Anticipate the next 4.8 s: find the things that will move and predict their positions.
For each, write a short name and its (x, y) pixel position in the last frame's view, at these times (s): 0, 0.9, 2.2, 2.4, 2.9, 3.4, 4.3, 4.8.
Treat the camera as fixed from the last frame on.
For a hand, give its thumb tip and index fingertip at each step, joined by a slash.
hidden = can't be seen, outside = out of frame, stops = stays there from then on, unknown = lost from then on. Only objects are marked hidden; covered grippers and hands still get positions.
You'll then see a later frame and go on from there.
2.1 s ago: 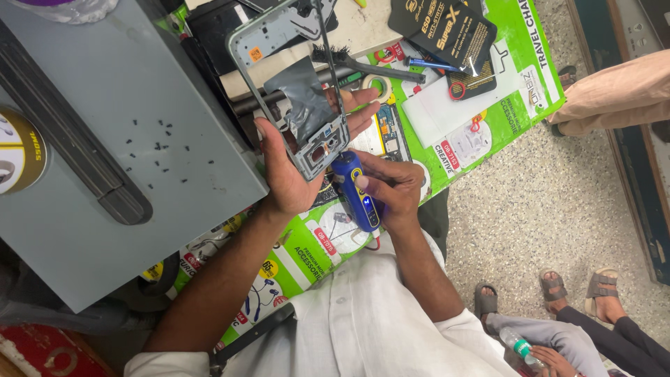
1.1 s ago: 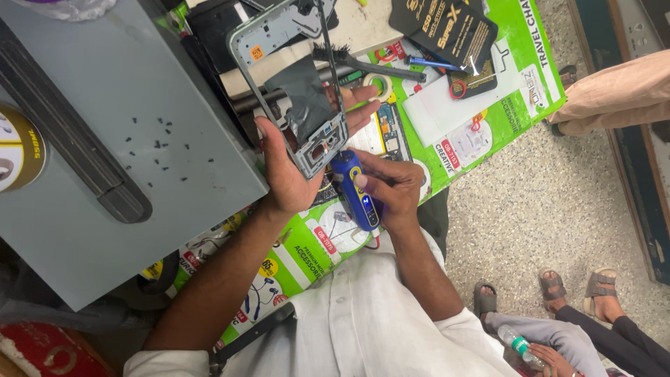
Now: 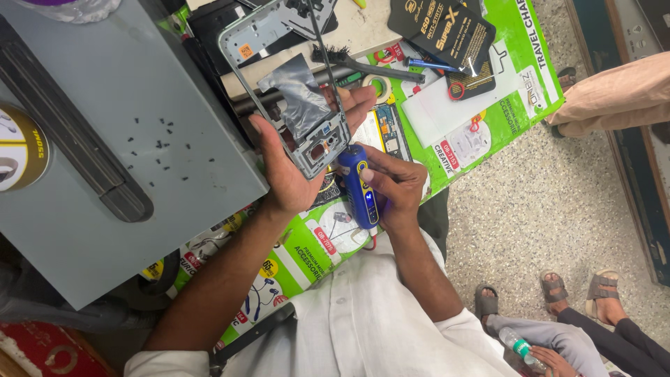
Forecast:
grey phone mid-frame: (292, 88) (294, 88) (336, 92) stops
blue electric glue remover tool: (359, 186) (359, 187) (382, 182) (378, 188) (382, 197) (403, 216) (383, 185) (377, 175)
left hand: (251, 119)/(345, 99) (251, 119)/(344, 102) (337, 119)/(306, 70) (357, 140)/(364, 119) (362, 178)/(373, 161) (377, 191)/(385, 182) (357, 143)/(360, 133) (353, 134)/(351, 122)
right hand: (366, 175)/(361, 146) (365, 175)/(360, 147) (405, 172)/(389, 140) (396, 182)/(375, 148) (406, 184)/(375, 157) (406, 205)/(392, 178) (381, 204)/(375, 152) (374, 191)/(367, 144)

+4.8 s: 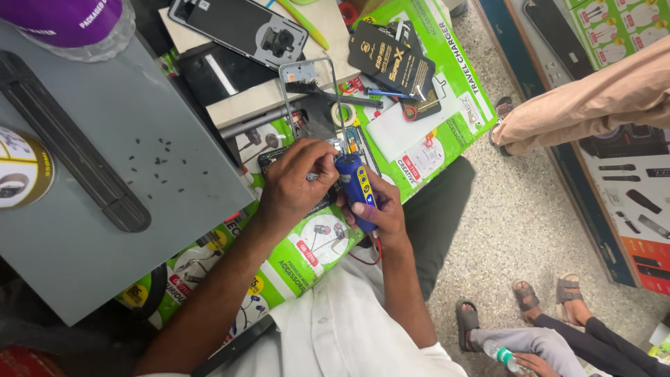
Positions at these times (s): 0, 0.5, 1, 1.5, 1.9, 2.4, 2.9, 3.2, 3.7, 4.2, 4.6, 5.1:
blue electric glue remover tool: (358, 193) (359, 197) (360, 202) (364, 201) (367, 201) (362, 203) (370, 205) (370, 204) (369, 205) (372, 208) (373, 210) (380, 212)
left hand: (333, 156)/(330, 146) (326, 156)/(328, 147) (319, 169)/(330, 166) (324, 162)/(328, 150) (333, 189)/(328, 186) (337, 173)/(341, 163) (345, 185)/(342, 176) (343, 184)/(340, 177) (342, 183)/(339, 176) (344, 184)/(345, 172) (346, 185)/(345, 176) (342, 179)/(342, 173)
right hand: (357, 207)/(346, 166) (362, 210)/(345, 174) (366, 217)/(345, 180) (368, 215)/(348, 181) (376, 215)/(353, 186) (366, 218)/(346, 182) (363, 228)/(362, 178) (362, 227)/(363, 179) (361, 227)/(364, 180) (373, 226)/(363, 181) (377, 225)/(359, 182) (389, 223)/(364, 195)

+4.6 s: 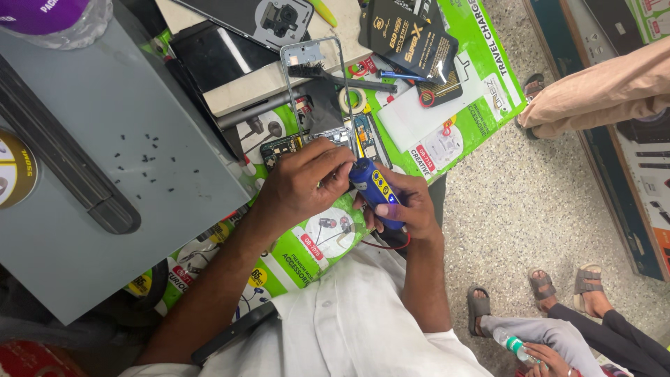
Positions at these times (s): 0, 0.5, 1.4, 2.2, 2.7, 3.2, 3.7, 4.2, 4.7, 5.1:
blue electric glue remover tool: (378, 194) (385, 196) (381, 202) (380, 202) (377, 200) (372, 200) (394, 183) (410, 166) stops
left hand: (350, 168)/(349, 157) (346, 161)/(346, 154) (351, 169)/(353, 160) (348, 169)/(353, 160) (346, 164)/(349, 157) (346, 163)/(345, 153) (336, 194)/(334, 191) (352, 178)/(344, 180) (324, 176)/(329, 178) (349, 176)/(357, 169)
right hand: (381, 209)/(364, 164) (395, 209)/(370, 178) (402, 193)/(357, 193) (403, 193)/(352, 194) (401, 195)/(350, 194) (395, 194)/(350, 196) (418, 176)/(375, 167) (432, 161)/(394, 145) stops

